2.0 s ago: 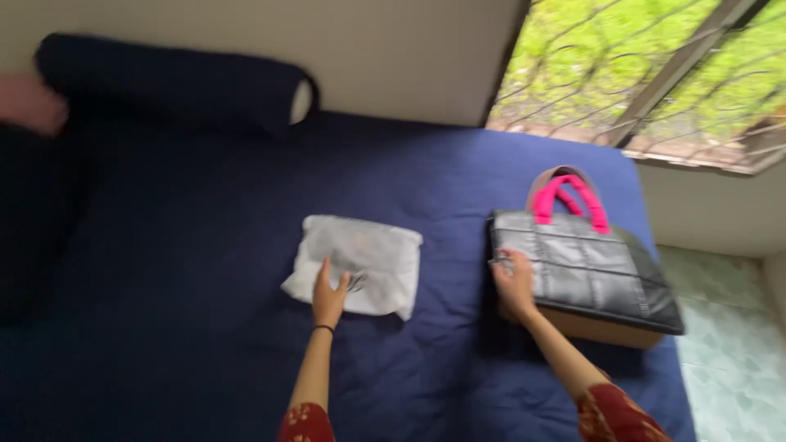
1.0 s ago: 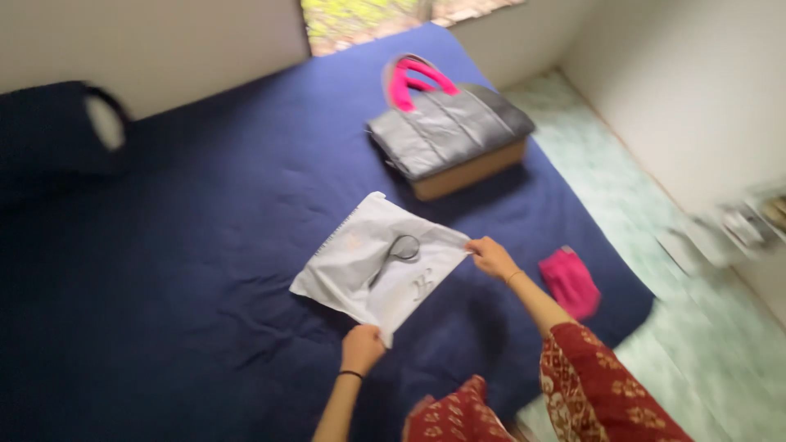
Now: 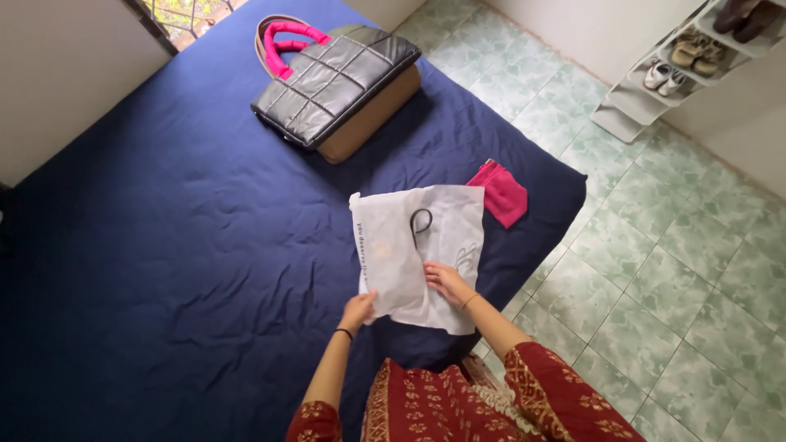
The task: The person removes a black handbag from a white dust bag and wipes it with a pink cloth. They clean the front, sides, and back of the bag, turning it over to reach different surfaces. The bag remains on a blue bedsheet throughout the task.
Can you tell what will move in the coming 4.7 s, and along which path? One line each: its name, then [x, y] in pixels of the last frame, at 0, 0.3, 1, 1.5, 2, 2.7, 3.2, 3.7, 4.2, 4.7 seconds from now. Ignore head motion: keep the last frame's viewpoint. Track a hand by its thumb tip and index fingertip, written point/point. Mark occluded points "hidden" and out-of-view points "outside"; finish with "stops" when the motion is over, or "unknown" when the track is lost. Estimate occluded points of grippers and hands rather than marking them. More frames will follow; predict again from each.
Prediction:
white dust bag: [415, 258] [413, 265] [409, 266] [374, 269] [322, 283] [287, 292] stops
black handbag with gold chain: [419, 226] [416, 234] [442, 267] [435, 242] [425, 247] [415, 244] [418, 248] [436, 262] [453, 264] [450, 268]
pink cloth: [500, 193] [500, 193] [500, 193] [500, 193] [500, 193] [500, 193] [500, 193] [523, 186] [487, 238] [479, 239]
left hand: [378, 289]/[373, 294] [357, 277]/[355, 280] [335, 262]/[335, 263] [298, 270]/[298, 271] [222, 302]/[225, 299] [361, 237]/[348, 216] [396, 243]/[367, 219] [400, 268]/[380, 250] [428, 291]/[400, 254] [430, 293]/[403, 262]
right hand: [426, 267]/[422, 262] [413, 264]/[415, 248] [499, 204]/[504, 201] [515, 177]/[518, 173] [528, 187]/[531, 183] [498, 163]/[507, 146] [496, 202]/[504, 173] [526, 197]/[528, 182] [476, 250]/[485, 235] [455, 243]/[464, 234]

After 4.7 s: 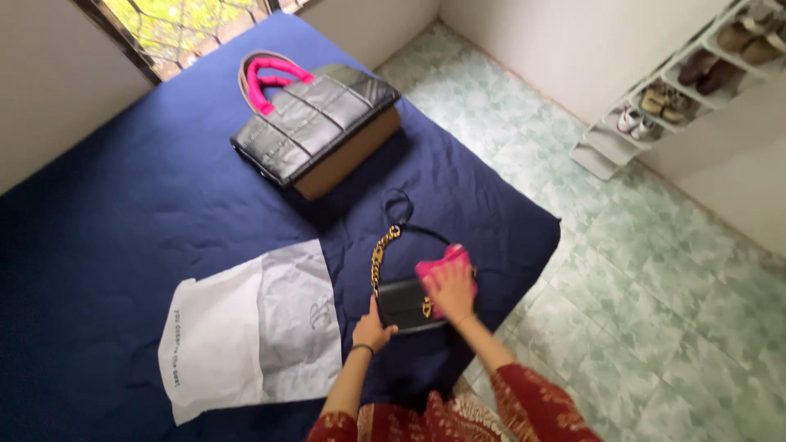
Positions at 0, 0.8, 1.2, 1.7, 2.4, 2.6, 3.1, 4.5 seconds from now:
black handbag with gold chain: [418, 303] [428, 300] [427, 297] [421, 301] [424, 306] [424, 305] [433, 302] [422, 307]
pink cloth: [446, 276] [430, 285] [431, 277] [453, 290] [459, 320] [470, 318] [404, 332] [452, 324]
left hand: [397, 328]/[372, 295] [404, 326]/[389, 325] [403, 325]/[387, 324] [401, 324]/[386, 325] [398, 334]/[384, 333] [399, 331]/[384, 325] [360, 315]/[366, 321] [398, 335]/[382, 326]
right hand: [424, 278]/[433, 269] [426, 305]/[413, 287] [409, 281]/[410, 271] [440, 309]/[439, 287] [459, 340]/[447, 318] [460, 328]/[463, 310] [396, 344]/[393, 324] [442, 335]/[439, 315]

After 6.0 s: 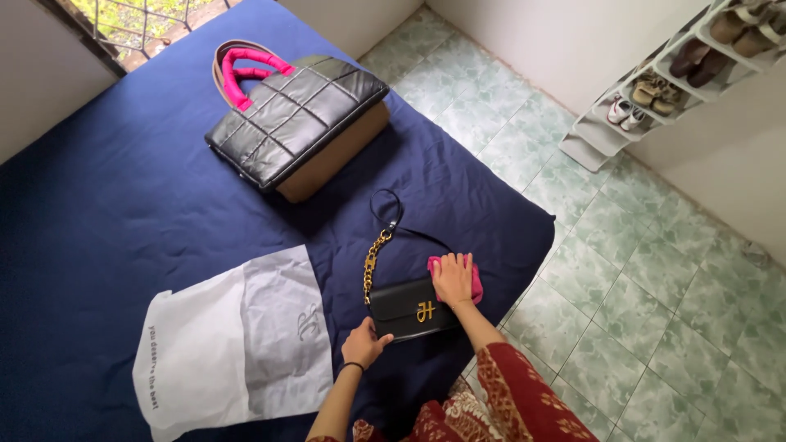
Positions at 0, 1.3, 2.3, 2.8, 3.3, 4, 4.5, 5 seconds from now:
pink cloth: [457, 277] [435, 295] [417, 295] [452, 278] [406, 286] [443, 323] [413, 327] [409, 328]
left hand: [392, 336]/[374, 334] [393, 335]/[377, 329] [391, 334]/[374, 328] [390, 331]/[374, 327] [388, 330]/[372, 325] [388, 334]/[371, 329] [351, 310]/[352, 316] [342, 311]/[346, 316]
right hand: [435, 262]/[441, 264] [409, 318]/[401, 297] [378, 311]/[391, 281] [433, 283]/[437, 268] [397, 305]/[386, 284] [419, 338]/[427, 315] [395, 351]/[392, 329] [390, 348]/[388, 326]

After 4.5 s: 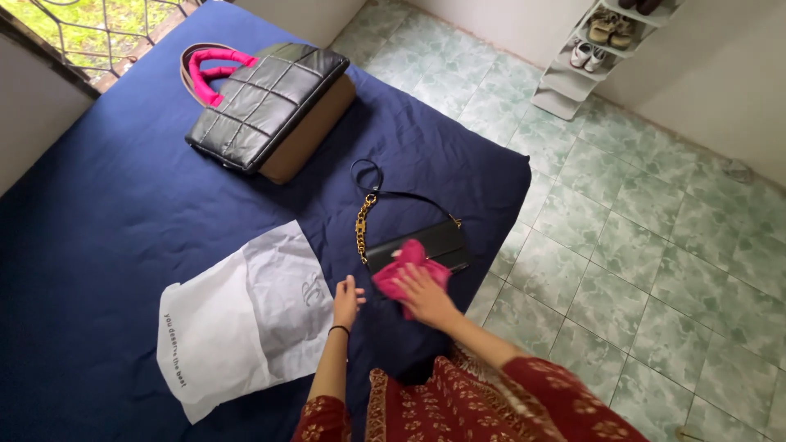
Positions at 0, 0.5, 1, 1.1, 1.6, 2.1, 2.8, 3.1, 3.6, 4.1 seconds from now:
pink cloth: [410, 275] [407, 277] [465, 253] [453, 243] [424, 230] [417, 231] [374, 249] [441, 221] [462, 260] [407, 276]
left hand: [351, 274]/[354, 282] [344, 278]/[349, 284] [394, 283]/[374, 280] [395, 284]/[373, 282] [397, 286]/[374, 287] [399, 286]/[377, 286] [398, 288]/[375, 287] [399, 287]/[376, 289] [395, 280]/[372, 284] [344, 277]/[355, 286]
right hand: [398, 300]/[391, 279] [393, 299]/[387, 277] [452, 269]/[449, 246] [439, 260]/[438, 237] [393, 232]/[407, 231] [413, 254]/[397, 239] [363, 270]/[355, 252] [435, 236]/[430, 218] [444, 271]/[447, 253] [396, 299]/[389, 278]

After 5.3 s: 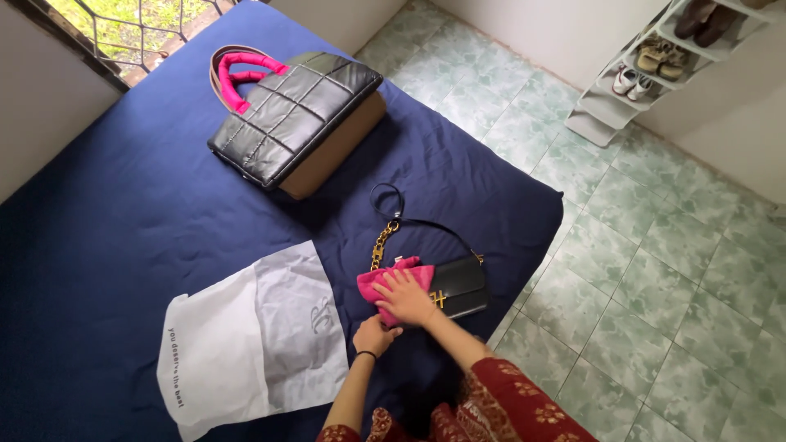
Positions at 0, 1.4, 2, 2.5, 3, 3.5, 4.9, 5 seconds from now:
black handbag with gold chain: [437, 292] [431, 296] [432, 287] [430, 255] [428, 254] [429, 256] [422, 269] [421, 267]
pink cloth: [393, 287] [490, 280] [481, 294] [498, 235] [462, 236] [472, 235] stops
left hand: [400, 331]/[388, 326] [400, 328]/[377, 303] [415, 342]/[391, 284] [408, 299]/[399, 254] [408, 297]/[396, 247] [413, 298]/[402, 247] [397, 311]/[387, 270] [394, 301]/[389, 272]
right hand: [373, 304]/[374, 284] [492, 273]/[493, 270] [478, 264]/[475, 272] [501, 229]/[502, 235] [451, 237]/[457, 243] [459, 232]/[459, 239] [457, 236]/[463, 244] [454, 237]/[463, 246]

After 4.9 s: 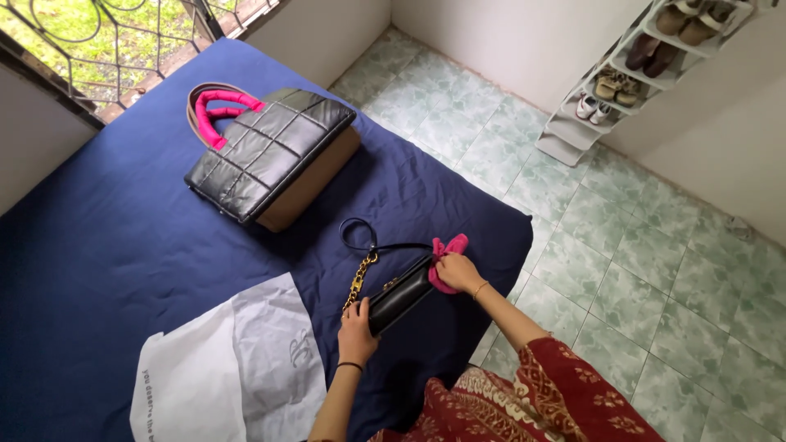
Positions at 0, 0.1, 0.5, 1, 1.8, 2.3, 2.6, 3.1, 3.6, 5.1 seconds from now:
black handbag with gold chain: [400, 296] [400, 294] [412, 271] [415, 271] [409, 290] [408, 287] [411, 283] [407, 279] [394, 287] [402, 286]
pink cloth: [447, 263] [445, 264] [396, 297] [403, 285] [438, 248] [438, 247] [416, 277] [412, 270] [403, 273] [416, 272]
left hand: [378, 339]/[366, 299] [375, 329]/[369, 300] [402, 323]/[380, 299] [406, 322]/[385, 303] [402, 325]/[386, 302] [401, 325]/[386, 300] [400, 326]/[385, 301] [413, 300]/[395, 272] [394, 312]/[379, 288] [404, 293]/[395, 284]
right hand: [435, 262]/[441, 268] [431, 263]/[440, 271] [394, 328]/[381, 312] [401, 317]/[391, 298] [435, 265]/[429, 246] [431, 262]/[427, 246] [414, 301]/[403, 288] [419, 283]/[418, 277] [407, 282]/[405, 274] [404, 294]/[398, 278]

